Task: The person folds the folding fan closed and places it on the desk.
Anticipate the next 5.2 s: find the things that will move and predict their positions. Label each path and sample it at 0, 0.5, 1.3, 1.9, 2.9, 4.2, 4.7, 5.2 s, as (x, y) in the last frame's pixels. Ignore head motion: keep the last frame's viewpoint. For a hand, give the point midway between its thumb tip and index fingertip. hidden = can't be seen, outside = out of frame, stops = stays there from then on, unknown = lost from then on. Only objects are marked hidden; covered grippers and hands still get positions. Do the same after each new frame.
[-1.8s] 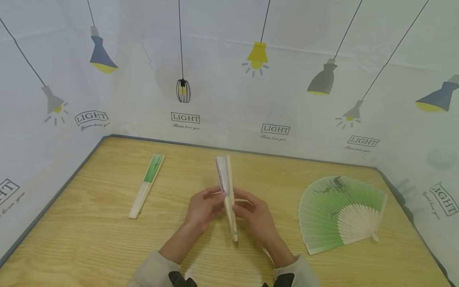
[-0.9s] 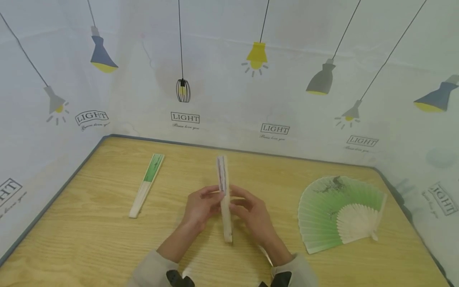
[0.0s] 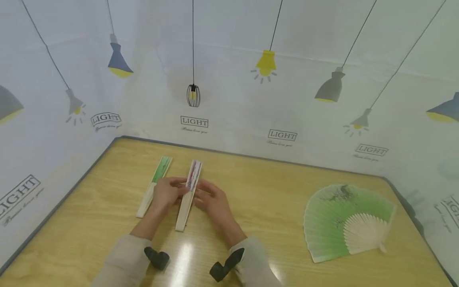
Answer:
folding fan with purple and white pattern: (188, 195) (181, 193) stops
green folding fan with branch painting: (349, 221) (349, 221) (349, 221) (349, 221) (349, 221) (344, 217) (344, 197) (320, 186)
left hand: (191, 182) (183, 178) (195, 172) (254, 196) (293, 226) (286, 221) (277, 215) (265, 204)
right hand: (201, 184) (193, 182) (210, 180) (288, 190) unknown

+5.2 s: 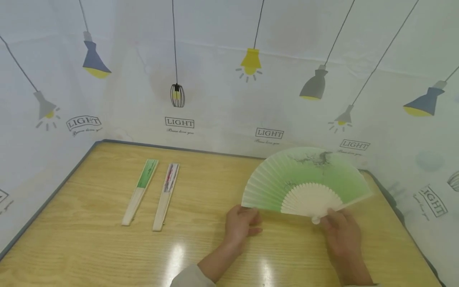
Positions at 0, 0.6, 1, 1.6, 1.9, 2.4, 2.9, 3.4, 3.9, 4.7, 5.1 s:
green folding fan with branch painting: (307, 183) (278, 181) (271, 179) (271, 179) (267, 174) (267, 175) (264, 178) (263, 180) (261, 182) stops
left hand: (254, 204) (240, 194) (235, 191) (236, 191) (232, 187) (232, 186) (231, 187) (233, 188) stops
right hand: (322, 210) (287, 217) (287, 206) (289, 202) (289, 200) (288, 201) (284, 201) (282, 200) (280, 198) stops

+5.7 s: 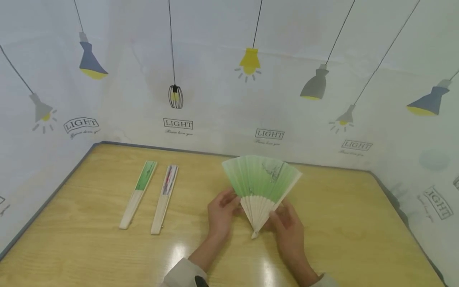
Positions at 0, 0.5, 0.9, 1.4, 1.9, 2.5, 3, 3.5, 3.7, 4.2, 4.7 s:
green folding fan with branch painting: (260, 192) (259, 196) (259, 197) (258, 199) (257, 203) (257, 205) (256, 206) (256, 208) stops
left hand: (238, 191) (241, 192) (241, 193) (244, 193) (247, 196) (249, 197) (250, 198) (250, 198) (251, 198) stops
right hand: (273, 201) (271, 202) (270, 202) (268, 203) (265, 205) (264, 206) (261, 207) stops

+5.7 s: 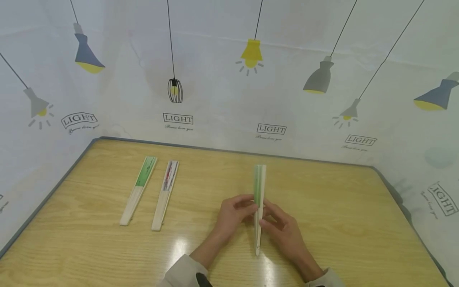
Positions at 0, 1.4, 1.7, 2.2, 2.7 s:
green folding fan with branch painting: (259, 208) (215, 205) (210, 207) (206, 205) hidden
left hand: (256, 198) (214, 192) (210, 194) (205, 191) unknown
right hand: (261, 207) (223, 198) (220, 199) (218, 201) unknown

